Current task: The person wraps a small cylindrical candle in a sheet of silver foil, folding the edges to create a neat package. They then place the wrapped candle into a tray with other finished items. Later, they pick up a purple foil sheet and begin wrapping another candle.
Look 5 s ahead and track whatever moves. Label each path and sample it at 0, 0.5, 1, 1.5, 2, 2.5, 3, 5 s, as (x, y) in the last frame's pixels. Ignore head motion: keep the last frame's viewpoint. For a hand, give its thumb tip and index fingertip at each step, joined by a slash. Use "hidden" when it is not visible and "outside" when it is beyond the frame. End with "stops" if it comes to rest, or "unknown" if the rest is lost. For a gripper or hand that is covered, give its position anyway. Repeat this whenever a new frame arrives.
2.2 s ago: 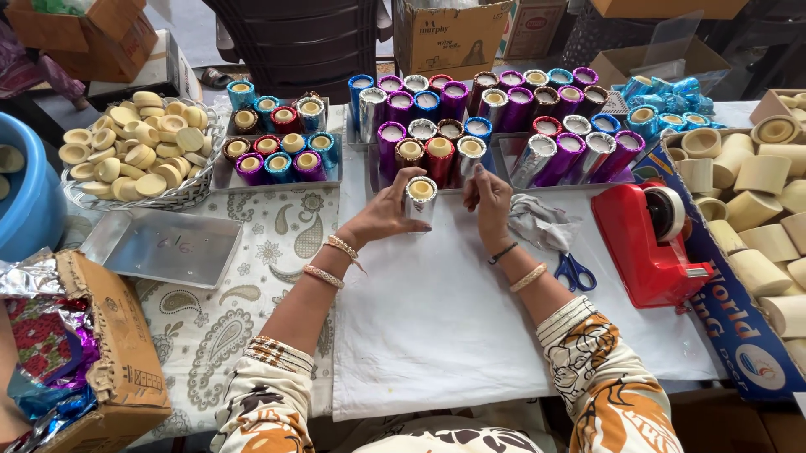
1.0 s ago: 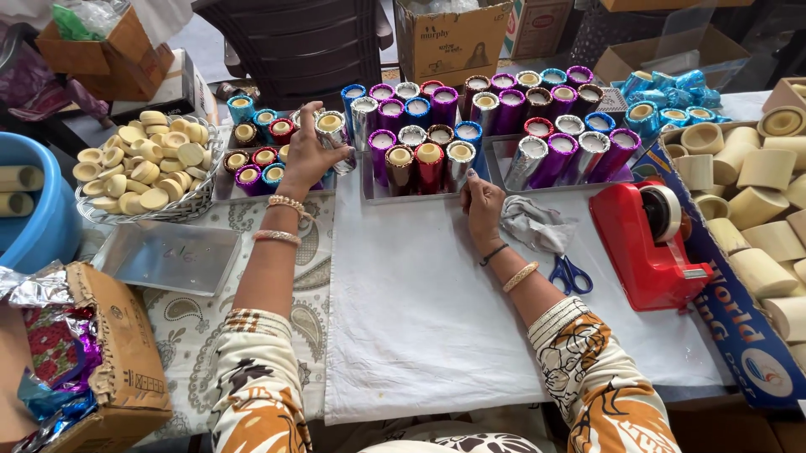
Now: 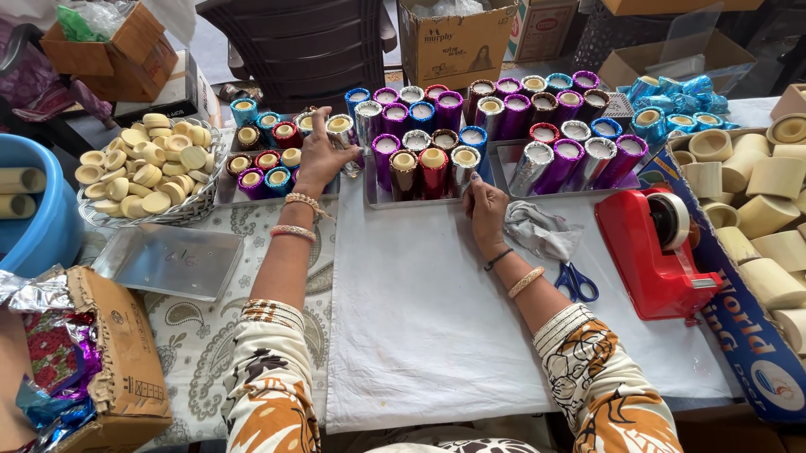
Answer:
silver foil-wrapped candle: (343, 138) (350, 145) (350, 151) (352, 151) (335, 165) stops
left hand: (358, 150)/(332, 111) (364, 160)/(336, 112) (361, 169)/(341, 115) (351, 176)/(348, 125) (331, 173)/(320, 133) (162, 179)/(157, 174) (85, 191)/(81, 189) unknown
right hand: (478, 173)/(467, 206) (485, 173)/(481, 184) (480, 173)/(478, 184) (475, 174)/(474, 185) (451, 199)/(459, 214) (400, 255)/(417, 253) (404, 248)/(421, 247) (478, 188)/(490, 192)

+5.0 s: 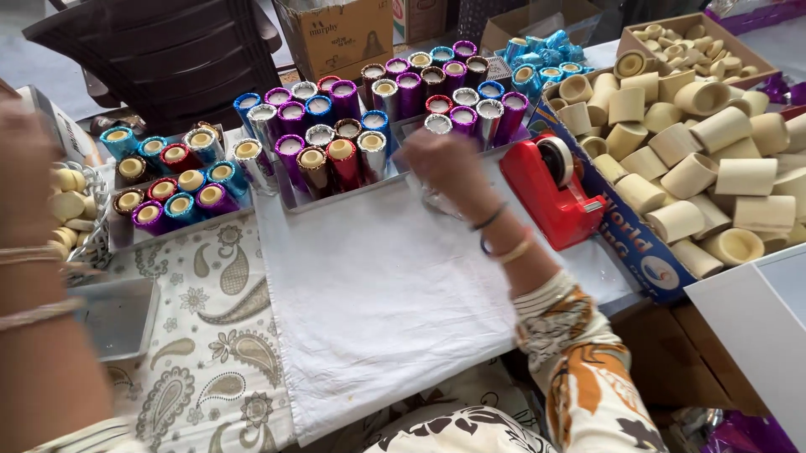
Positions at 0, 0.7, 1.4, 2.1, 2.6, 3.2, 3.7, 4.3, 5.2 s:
white wiping cloth: (437, 199) (437, 199) (437, 199) (344, 222) (353, 226) (353, 217) (357, 215) (372, 223) (406, 197)
right hand: (403, 153)/(415, 155) (586, 89)/(607, 64) (390, 184)/(398, 172) (363, 231)/(356, 215) (366, 230)/(361, 222) (379, 218)/(359, 209) (372, 212)/(362, 208) (385, 208)/(368, 203) (415, 194)/(428, 193)

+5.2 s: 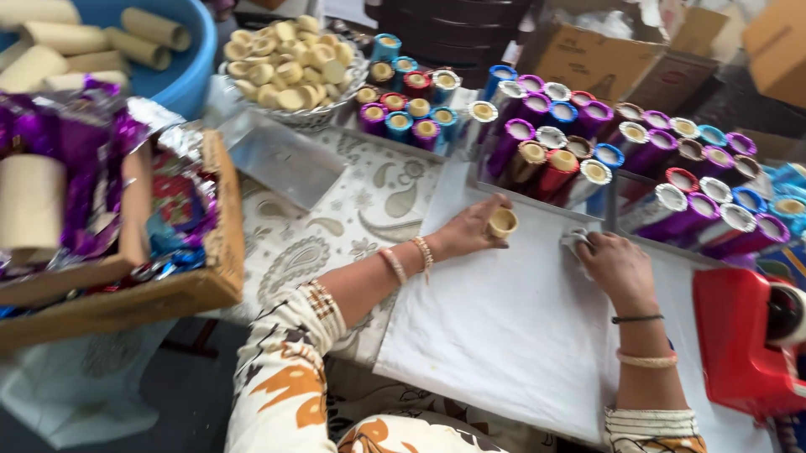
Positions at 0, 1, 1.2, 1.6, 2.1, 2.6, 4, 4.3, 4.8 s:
white wiping cloth: (576, 242) (565, 248) (566, 251) (568, 254) (571, 252) (570, 251) (623, 273) stops
purple foil sheet: (101, 145) (101, 145) (101, 145) (109, 141) (164, 162) (163, 164) (469, 211) (540, 219) (533, 209)
left hand: (509, 247)/(509, 209) (238, 207)/(244, 200) (219, 200)/(194, 196) (194, 182)/(183, 181) (181, 139)/(175, 136) (174, 148)/(192, 133) (471, 183)/(479, 178) (536, 231)/(551, 172) (507, 197)/(509, 173)
right hand: (578, 243)/(588, 250) (564, 229)/(579, 235) (564, 228)/(578, 236) (564, 233)/(582, 240) (567, 233)/(584, 239) (567, 233)/(584, 238) (552, 214)/(522, 197) (555, 210)/(547, 204) (577, 203)/(567, 203)

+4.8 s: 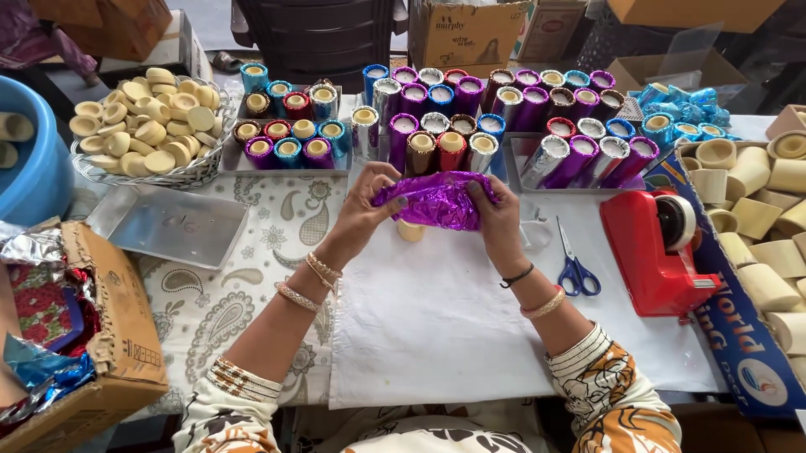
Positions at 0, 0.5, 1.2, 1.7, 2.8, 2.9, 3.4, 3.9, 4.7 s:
purple foil sheet: (436, 201) (427, 197) (413, 246) (409, 232) (424, 219) (423, 218) (422, 225) (418, 220) (438, 247)
left hand: (405, 200)/(400, 176) (375, 182)/(375, 184) (427, 212)/(428, 205) (402, 190)/(402, 191) (425, 240)/(422, 181) (423, 239)/(422, 184) (421, 232)/(426, 215) (419, 226)/(423, 212) (421, 221)/(419, 213)
right hand: (472, 183)/(464, 186) (485, 177)/(478, 178) (452, 203)/(442, 189) (435, 224)/(432, 205) (449, 219)/(446, 194) (450, 219)/(447, 196) (446, 225)/(443, 198) (446, 220)/(448, 194) (438, 230)/(442, 216)

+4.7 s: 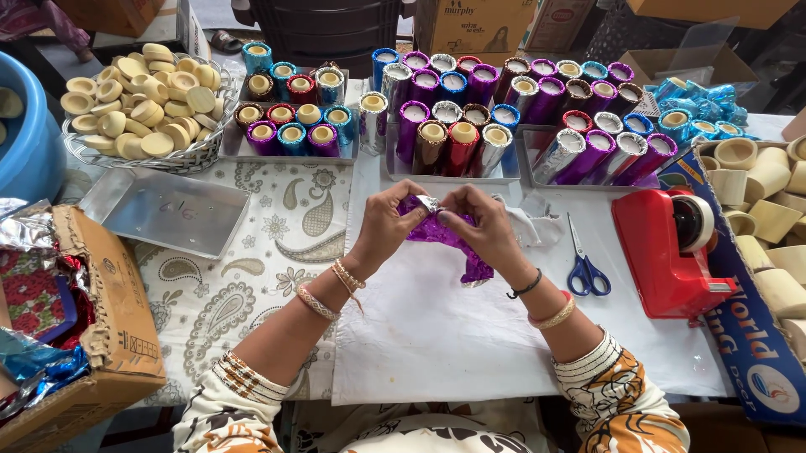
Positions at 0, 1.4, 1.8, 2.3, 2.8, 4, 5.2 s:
purple foil sheet: (447, 235) (438, 228) (433, 227) (437, 234) (427, 225) (438, 230) (429, 241)
left hand: (428, 208)/(426, 199) (417, 208)/(422, 158) (410, 189)/(412, 187) (415, 201)/(423, 185) (414, 191)/(410, 188) (421, 206)/(424, 197) (416, 205)/(418, 202)
right hand: (444, 218)/(449, 204) (446, 215)/(451, 186) (442, 219)/(447, 197) (445, 218)/(445, 207) (453, 217)/(442, 207) (447, 215)/(446, 196) (432, 231)/(433, 206)

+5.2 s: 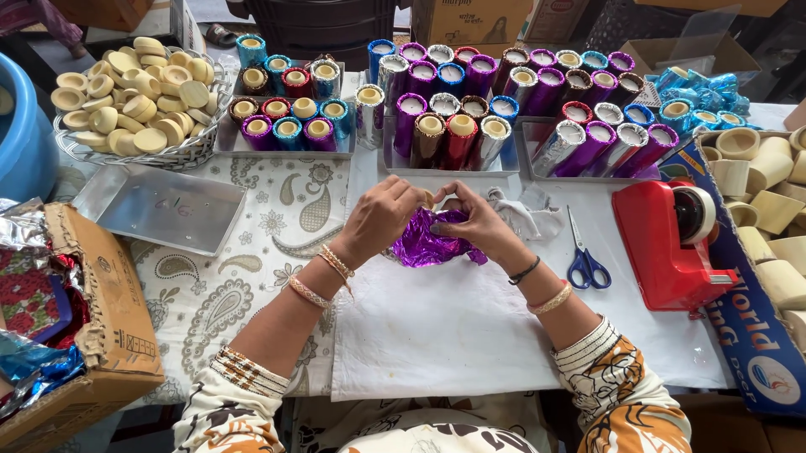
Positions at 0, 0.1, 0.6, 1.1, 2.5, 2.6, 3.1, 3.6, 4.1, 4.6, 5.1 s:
purple foil sheet: (431, 239) (428, 240) (428, 229) (420, 225) (427, 230) (427, 232) (427, 235) (426, 236) (430, 241) (422, 224) (423, 226)
left hand: (417, 202)/(419, 199) (412, 196)/(413, 192) (424, 215)/(423, 163) (413, 210)/(415, 164) (407, 188)/(402, 172) (409, 187)/(402, 178) (415, 210)/(410, 209) (417, 207)/(417, 201) (422, 211)/(414, 201) (392, 186)/(393, 185) (393, 173)/(386, 181)
right hand: (433, 229)/(435, 203) (431, 232)/(432, 206) (437, 202)/(439, 195) (428, 186)/(433, 190) (436, 189)/(432, 187) (434, 191)/(429, 190) (433, 196)/(432, 195) (428, 202)/(430, 196) (426, 207)/(425, 196) (436, 200)/(442, 197) (437, 185)/(428, 180)

